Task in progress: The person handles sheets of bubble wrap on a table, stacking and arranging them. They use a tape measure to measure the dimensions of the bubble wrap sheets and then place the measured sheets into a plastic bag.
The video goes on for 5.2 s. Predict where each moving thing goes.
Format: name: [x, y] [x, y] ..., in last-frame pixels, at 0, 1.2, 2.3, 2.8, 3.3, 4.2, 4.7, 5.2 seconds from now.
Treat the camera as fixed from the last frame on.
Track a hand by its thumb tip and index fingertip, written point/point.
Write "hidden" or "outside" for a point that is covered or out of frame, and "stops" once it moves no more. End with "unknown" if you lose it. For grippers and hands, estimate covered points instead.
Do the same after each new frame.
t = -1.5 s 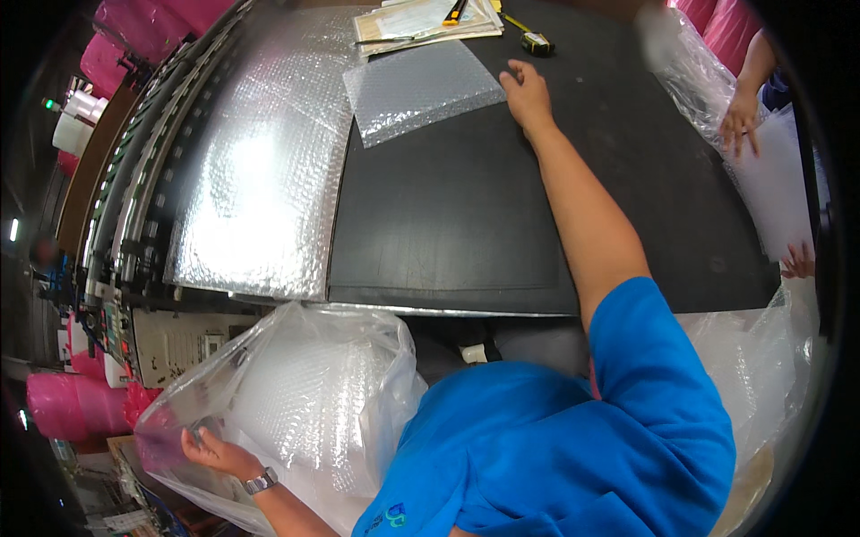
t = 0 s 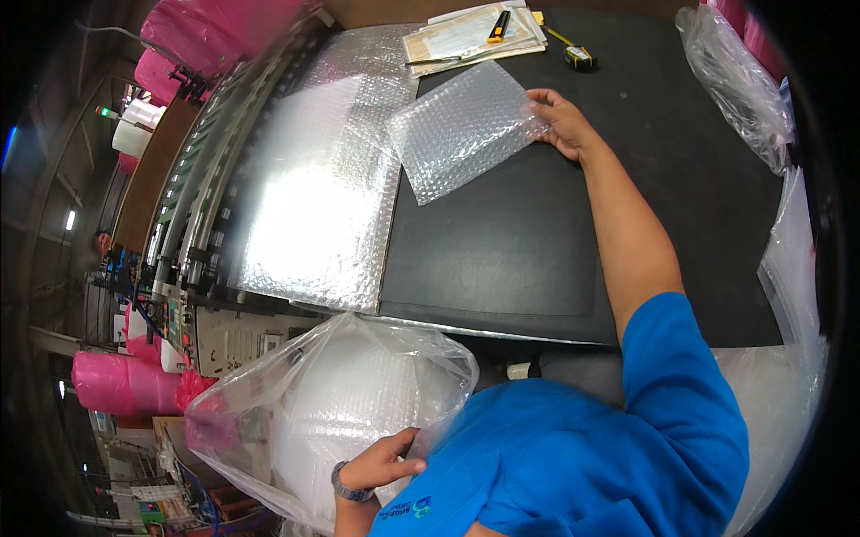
clear bubble wrap sheet: [466, 130] [399, 125] [348, 415] [348, 415] [348, 415] [348, 415] [348, 415] hidden
clear bubble wrap sheet: hidden hidden hidden [258, 150] [258, 150] [462, 161] [457, 157] [227, 385]
large clear plastic bag: [336, 416] [330, 426] [335, 428] [339, 434] [316, 440] [376, 395] [377, 396] [420, 393]
left hand: [424, 452]/[430, 443] [472, 446]/[491, 441] [458, 450]/[452, 409] [449, 459]/[452, 436] [409, 499]/[418, 494] [468, 483]/[515, 428] [479, 475]/[516, 450] [488, 472]/[523, 443]
right hand: [531, 104]/[524, 95] [428, 122]/[439, 101] [403, 261]/[370, 237] [359, 293]/[372, 286] [354, 270]/[362, 256] [501, 171]/[522, 137] [518, 150]/[527, 122] [348, 400]/[302, 407]

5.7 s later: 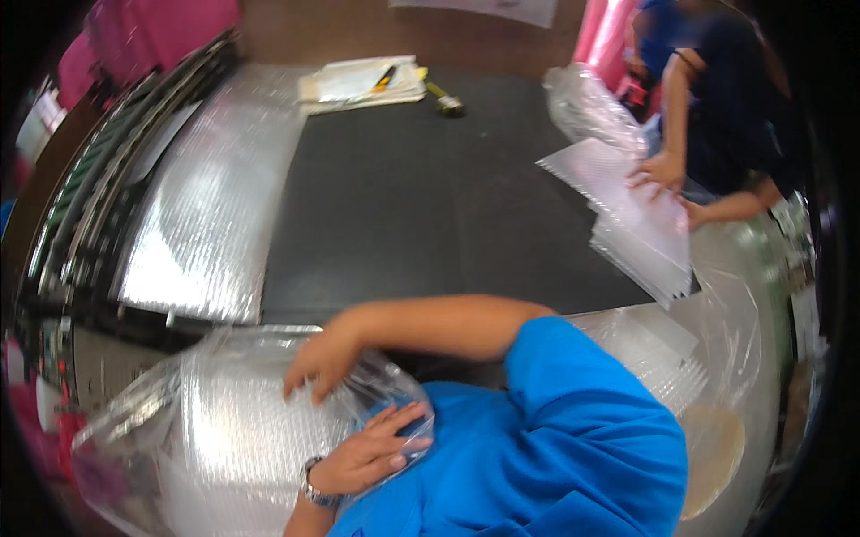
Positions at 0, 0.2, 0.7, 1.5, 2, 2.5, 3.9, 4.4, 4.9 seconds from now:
clear bubble wrap sheet: [164, 140] [164, 140] [164, 140] [210, 228] [251, 445] [251, 445] [251, 445] [251, 445] hidden
clear bubble wrap sheet: hidden hidden hidden hidden hidden hidden [311, 160] [322, 185] [346, 220]
large clear plastic bag: [242, 430] [246, 450] [248, 447] [248, 461] [236, 467] [247, 459] [244, 457] [247, 461] [224, 462]
left hand: [404, 463]/[429, 440] [410, 465]/[437, 439] [413, 458]/[440, 435] [428, 453]/[454, 430] [422, 459]/[448, 434] [392, 446]/[399, 408] [399, 455]/[395, 410] [405, 445]/[399, 408] [330, 309]/[318, 279]
right hand: [322, 398]/[288, 387] [318, 203]/[308, 183] [374, 163]/[385, 145] [270, 146]/[261, 141] [257, 411]/[227, 397] [254, 323]/[252, 318] [343, 205]/[340, 176] [359, 213]/[358, 196] [421, 132]/[422, 110]

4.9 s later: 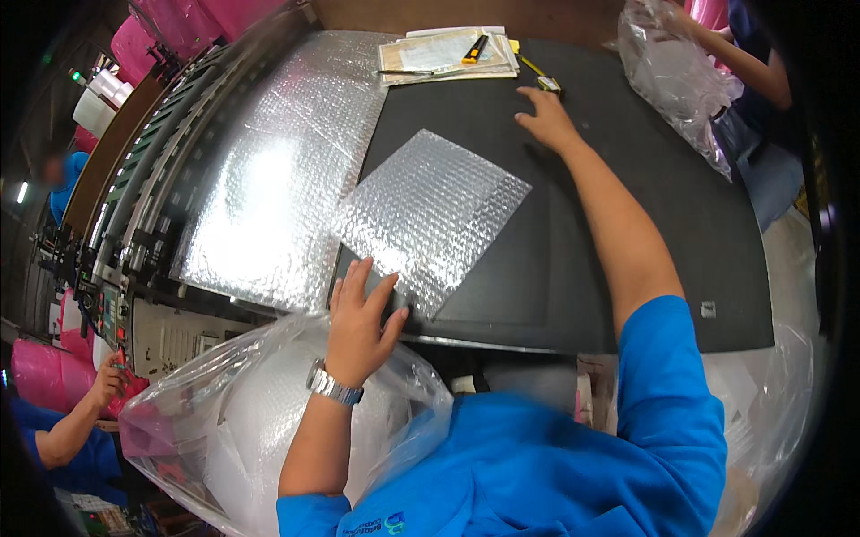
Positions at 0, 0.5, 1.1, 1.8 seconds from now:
clear bubble wrap sheet: [430, 217] [416, 216] [401, 231] [420, 232]
yellow and black tape measure: [550, 87] [565, 95] [594, 173] [576, 177]
left hand: [403, 312]/[394, 279] [427, 278]/[409, 246] stops
right hand: [520, 116]/[521, 91] [550, 102]/[558, 86] [598, 153]/[590, 144] [573, 174]/[571, 160]

